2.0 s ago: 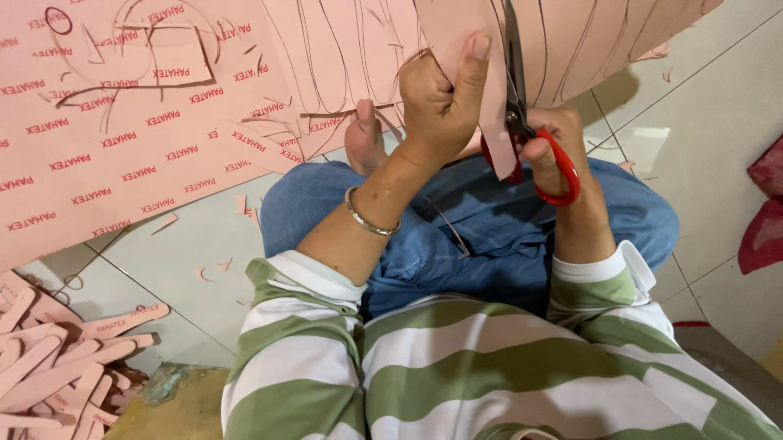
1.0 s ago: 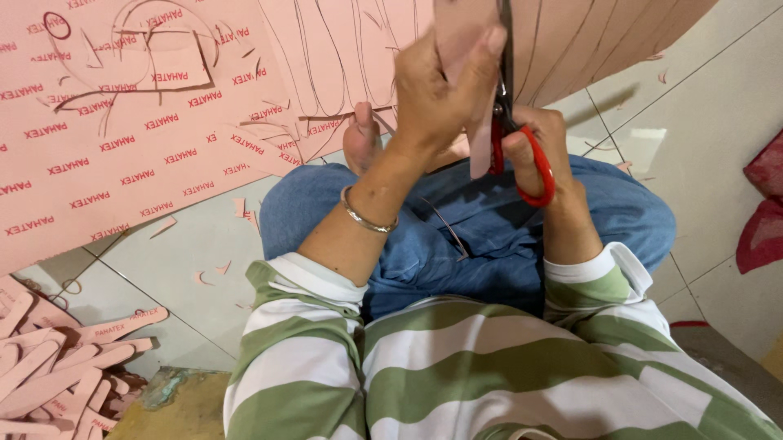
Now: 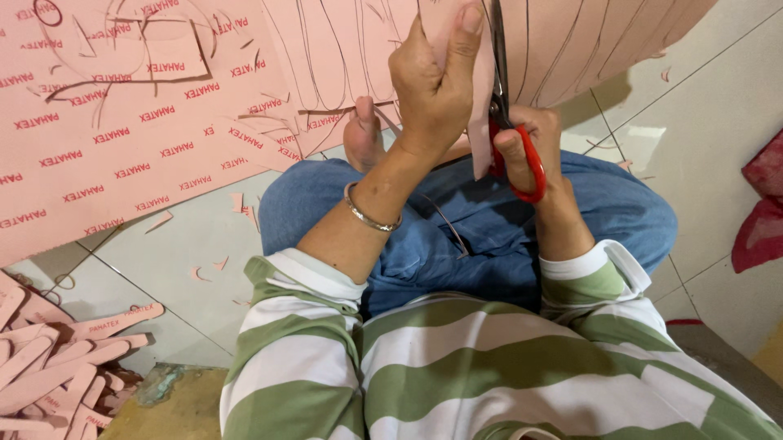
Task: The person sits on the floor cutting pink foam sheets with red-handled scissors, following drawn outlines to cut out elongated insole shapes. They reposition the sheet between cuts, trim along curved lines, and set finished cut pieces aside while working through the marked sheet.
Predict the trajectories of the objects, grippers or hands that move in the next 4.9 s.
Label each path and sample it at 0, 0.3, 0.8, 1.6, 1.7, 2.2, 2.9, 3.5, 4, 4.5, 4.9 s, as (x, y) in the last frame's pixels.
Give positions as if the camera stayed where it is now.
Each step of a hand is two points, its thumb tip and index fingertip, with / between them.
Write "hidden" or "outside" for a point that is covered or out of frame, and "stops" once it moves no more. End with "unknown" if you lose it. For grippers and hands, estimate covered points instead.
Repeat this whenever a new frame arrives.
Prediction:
red-handled scissors: (500, 116) (509, 111) (520, 111) (527, 108) (527, 108) (523, 113) (528, 112) stops
pink foam insole piece: (477, 64) (483, 64) (493, 87) (500, 102) (500, 103) (498, 106) (497, 114) (500, 111) (499, 127) (496, 130) (495, 140)
pink foam sheet with drawn outlines: (584, 43) (591, 35) (608, 24) (610, 36) (600, 33) (591, 30) (596, 32) (587, 34) (560, 35) (581, 36) (599, 39)
left hand: (470, 16)/(469, 16) (486, 20)/(486, 21) (490, 21)/(491, 24) (506, 32)/(503, 43) (506, 32)/(502, 44) (499, 32)/(496, 35) (500, 35)/(500, 49) (496, 34)/(493, 61) (503, 46)/(503, 63) (503, 49)/(499, 70) (513, 63)/(507, 86)
right hand: (502, 139)/(495, 145) (521, 133)/(496, 140) (518, 129)/(503, 136) (524, 125)/(512, 126) (523, 125)/(512, 127) (528, 140)/(504, 127) (519, 137)/(515, 128) (522, 143)/(541, 131) (537, 148)/(528, 134) (531, 145)/(536, 134) (540, 141)/(526, 126)

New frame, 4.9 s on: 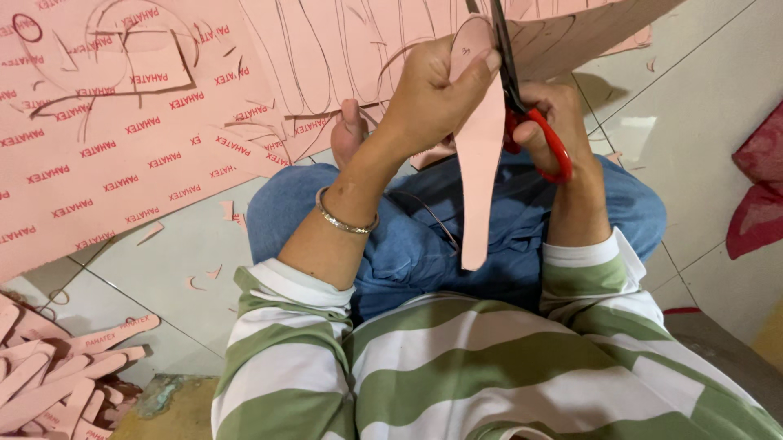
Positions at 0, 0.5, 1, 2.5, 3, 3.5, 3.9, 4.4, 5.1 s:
red-handled scissors: (515, 104) (514, 102) (519, 104) (536, 61) (531, 51) (503, 57) (550, 34) (607, 28) (519, 45)
pink foam insole piece: (480, 137) (476, 142) (463, 146) (446, 25) (438, 16) (430, 6) (465, 13) (503, 13) outside
pink foam sheet with drawn outlines: (569, 34) (571, 37) (588, 55) (553, 52) stops
left hand: (493, 60)/(489, 83) (490, 57)/(488, 81) (485, 63)/(479, 91) outside unknown
right hand: (523, 137)/(512, 122) (517, 132)/(510, 127) (534, 127)/(513, 136) (510, 80)/(512, 82) (503, 72)/(497, 73) (473, 80)/(470, 83) (524, 37)/(512, 50) (575, 25)/(562, 29) (514, 48)/(484, 64)

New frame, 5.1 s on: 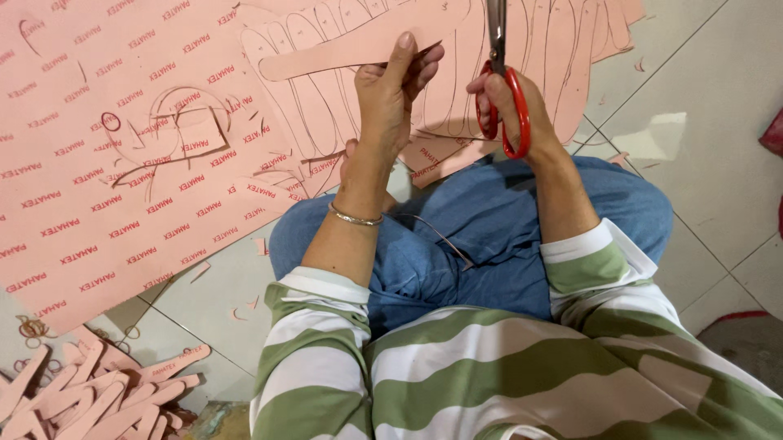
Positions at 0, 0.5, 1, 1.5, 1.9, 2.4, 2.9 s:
red-handled scissors: (498, 71) (489, 80) (491, 84) (489, 85) (488, 86) (517, 69) (594, 42)
pink foam insole piece: (373, 40) (376, 46) (377, 50) (371, 48) (372, 49) (396, 50) (458, 47)
left hand: (406, 40)/(421, 45) (414, 42)/(428, 52) (416, 46)/(432, 52) (412, 46)/(426, 58) (415, 46)/(427, 58) (434, 53)/(445, 68) (395, 36)/(395, 44)
right hand: (492, 75)/(472, 92) (488, 85)/(466, 103) (500, 88)/(472, 111) (500, 85)/(476, 116) (494, 83)/(475, 115) (502, 73)/(492, 91) (570, 46)/(563, 54)

